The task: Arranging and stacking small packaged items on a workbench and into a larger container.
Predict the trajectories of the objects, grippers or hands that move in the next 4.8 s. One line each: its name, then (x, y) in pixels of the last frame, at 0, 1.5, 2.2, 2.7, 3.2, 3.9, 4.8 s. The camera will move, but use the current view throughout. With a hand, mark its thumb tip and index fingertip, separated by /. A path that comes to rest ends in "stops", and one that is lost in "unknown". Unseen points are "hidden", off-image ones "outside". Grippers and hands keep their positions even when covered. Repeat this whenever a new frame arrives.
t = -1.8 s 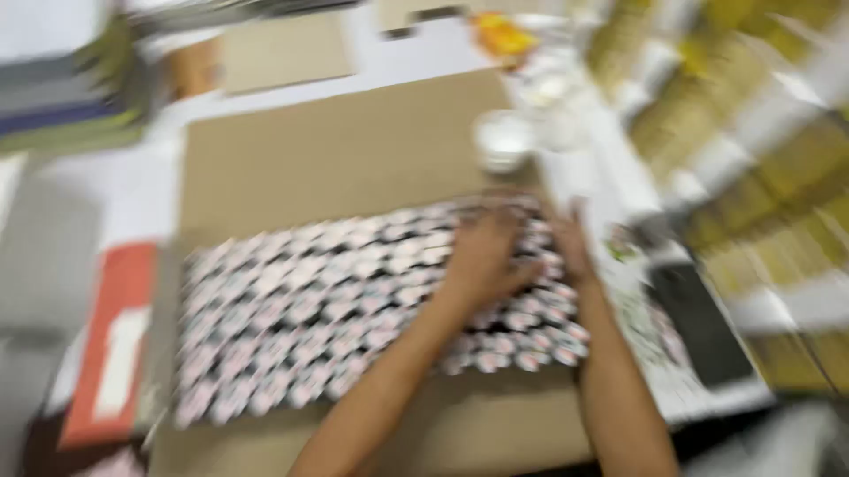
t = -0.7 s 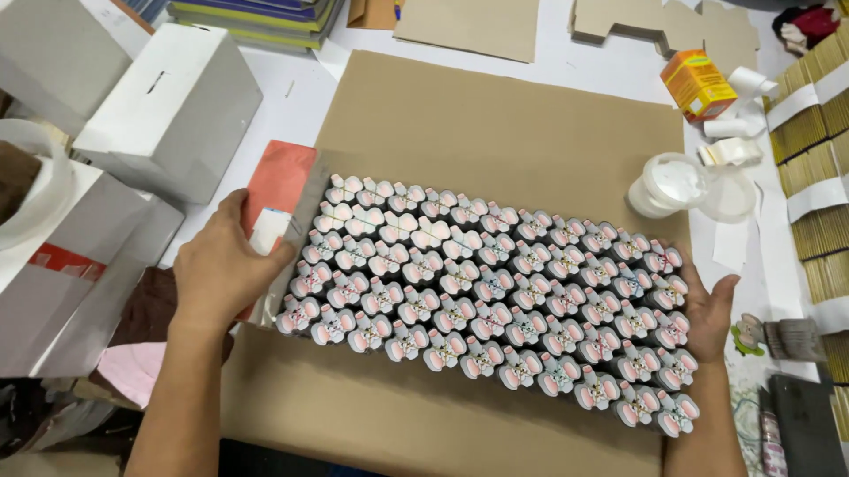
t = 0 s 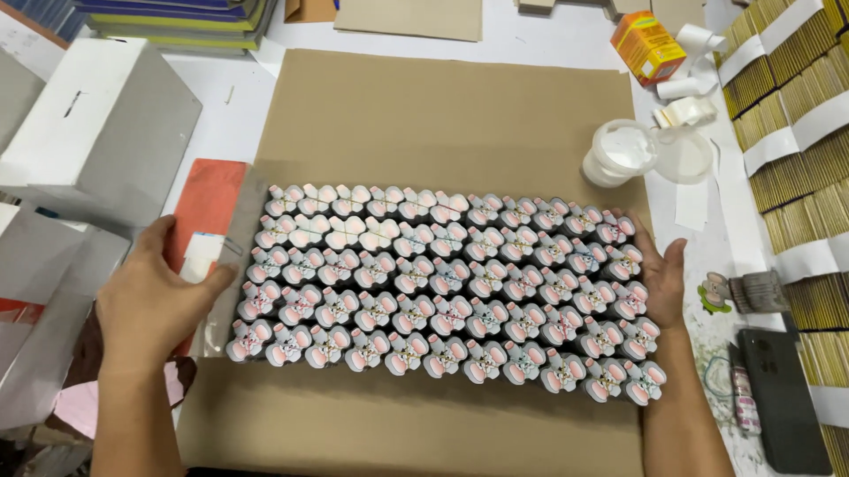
left hand: (228, 275)/(161, 223) (575, 213)/(564, 212) (630, 408)/(646, 309) (552, 373)/(547, 269) (470, 443)/(472, 424) (439, 446)/(449, 427) (191, 446)/(195, 424)
right hand: (686, 238)/(619, 213) (677, 229)/(632, 202) (847, 372)/(767, 297) outside (617, 394)/(634, 368) (666, 414)/(697, 389) (516, 446)/(497, 412)

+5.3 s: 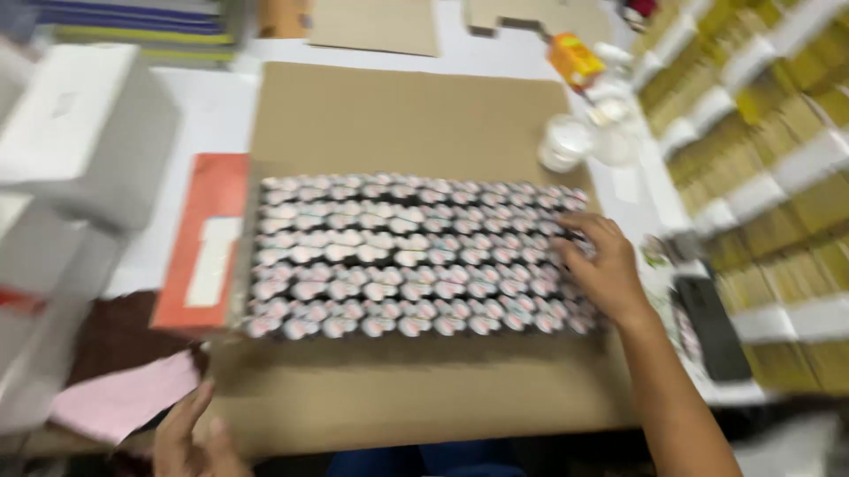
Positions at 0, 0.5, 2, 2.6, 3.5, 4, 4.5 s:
red-topped cardboard box with white label: (210, 245) (210, 245) (165, 201) (145, 193) stops
left hand: (216, 409)/(203, 386) (61, 272)/(102, 234) (110, 287)/(75, 254) (270, 328)/(242, 312) (350, 332)/(350, 341) (381, 329)/(361, 283) (377, 332)/(374, 277)
right hand: (558, 246)/(561, 224) (422, 275)/(412, 249) (185, 116)/(195, 117) (285, 150)/(303, 171) (341, 137)/(351, 169) (385, 247)/(383, 230) (381, 251)/(378, 235)

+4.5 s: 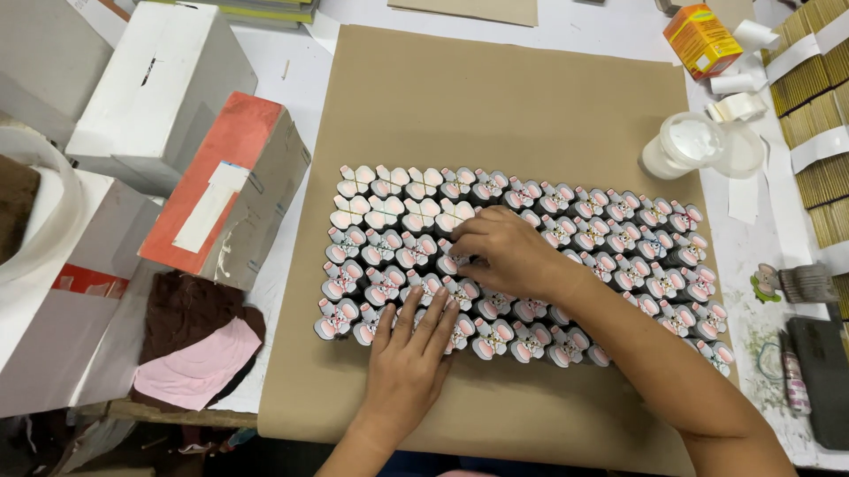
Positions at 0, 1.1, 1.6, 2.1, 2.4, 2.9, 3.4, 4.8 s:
left hand: (449, 357)/(454, 303) (449, 355)/(446, 327) (436, 379)/(382, 332) (397, 336)/(305, 302) (386, 337)/(320, 296) (421, 205)/(404, 163) (489, 179)/(478, 177) (549, 195)/(539, 186)
right hand: (461, 271)/(459, 255) (473, 313)/(458, 301) (496, 322)/(483, 299) (482, 359)/(481, 340) (493, 355)/(494, 336) (543, 237)/(543, 200) (501, 201)/(500, 171) (577, 199)/(572, 185)

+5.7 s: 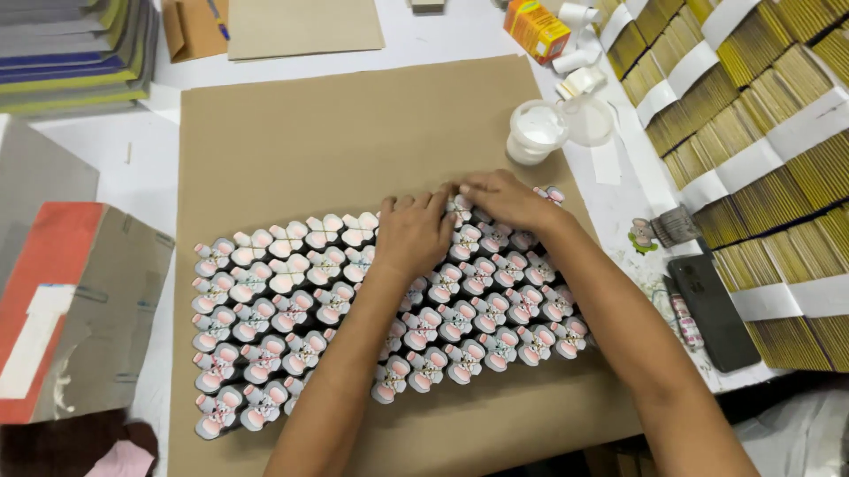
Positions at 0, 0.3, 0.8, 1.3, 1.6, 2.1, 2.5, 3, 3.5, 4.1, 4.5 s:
left hand: (455, 211)/(448, 183) (454, 211)/(446, 199) (478, 197)/(470, 188) (483, 200)/(471, 200) (492, 199)/(483, 191) (517, 201)/(507, 190) (518, 202)/(507, 194) (530, 210)/(525, 183) (531, 207)/(526, 181) (491, 230)/(489, 214) (496, 245)/(493, 218)
right hand: (466, 189)/(457, 178) (481, 208)/(474, 194) (518, 187)/(511, 176) (516, 201)/(509, 192) (515, 207)/(509, 195) (541, 205)/(537, 186) (536, 201)/(525, 190) (554, 222)/(562, 214) (557, 231)/(574, 206) (521, 245)/(533, 227) (523, 248)/(519, 235)

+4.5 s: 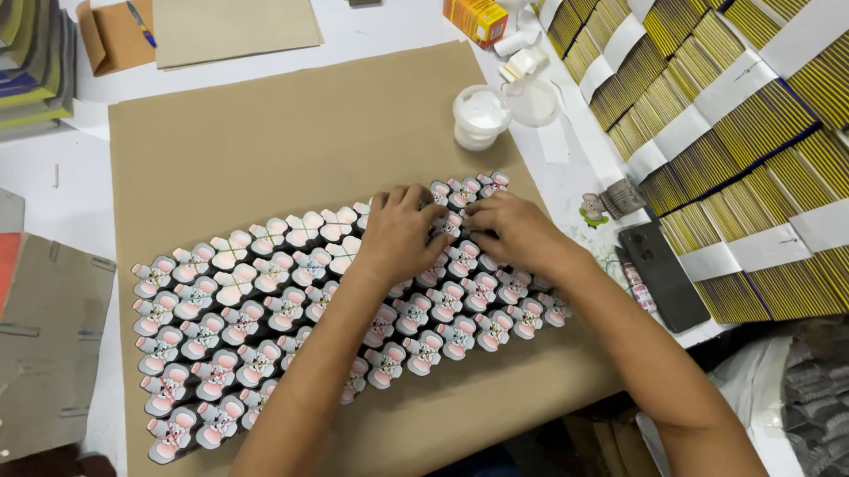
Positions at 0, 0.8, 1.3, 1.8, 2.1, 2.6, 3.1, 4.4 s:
left hand: (448, 239)/(442, 214) (469, 275)/(450, 242) (473, 270)/(453, 243) (495, 272)/(488, 219) (496, 269)/(484, 220) (498, 179)/(488, 149) (500, 178)/(480, 185) (516, 318)/(489, 253)
right hand: (475, 240)/(469, 227) (481, 268)/(489, 252) (490, 271)/(482, 253) (512, 252)/(524, 231) (516, 246)/(518, 229) (508, 253)/(504, 240) (486, 271)/(495, 226) (601, 286)/(547, 256)

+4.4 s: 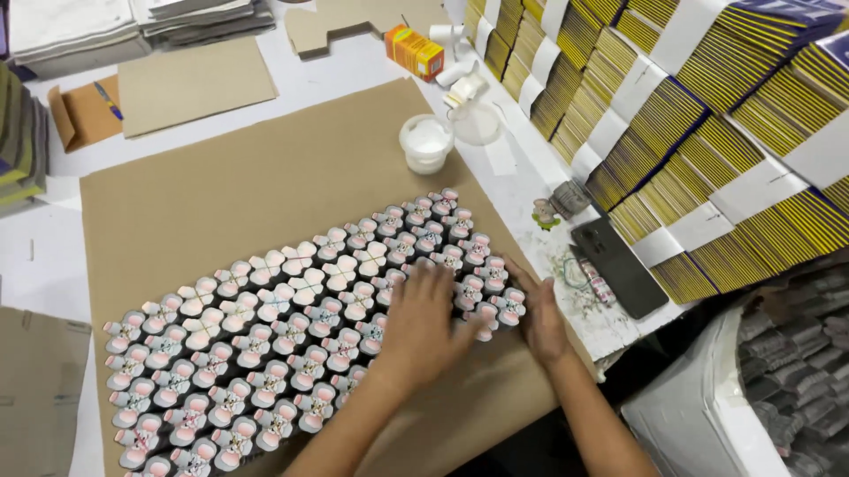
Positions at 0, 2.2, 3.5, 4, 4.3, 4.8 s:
red-topped cardboard box with white label: (37, 395) (37, 395) (37, 395) (37, 395) (37, 395) outside
right hand: (552, 273)/(503, 255) (566, 346)/(555, 326) outside/(366, 466) (438, 445)/(426, 430) (454, 427)/(441, 408) (475, 393)/(467, 380)

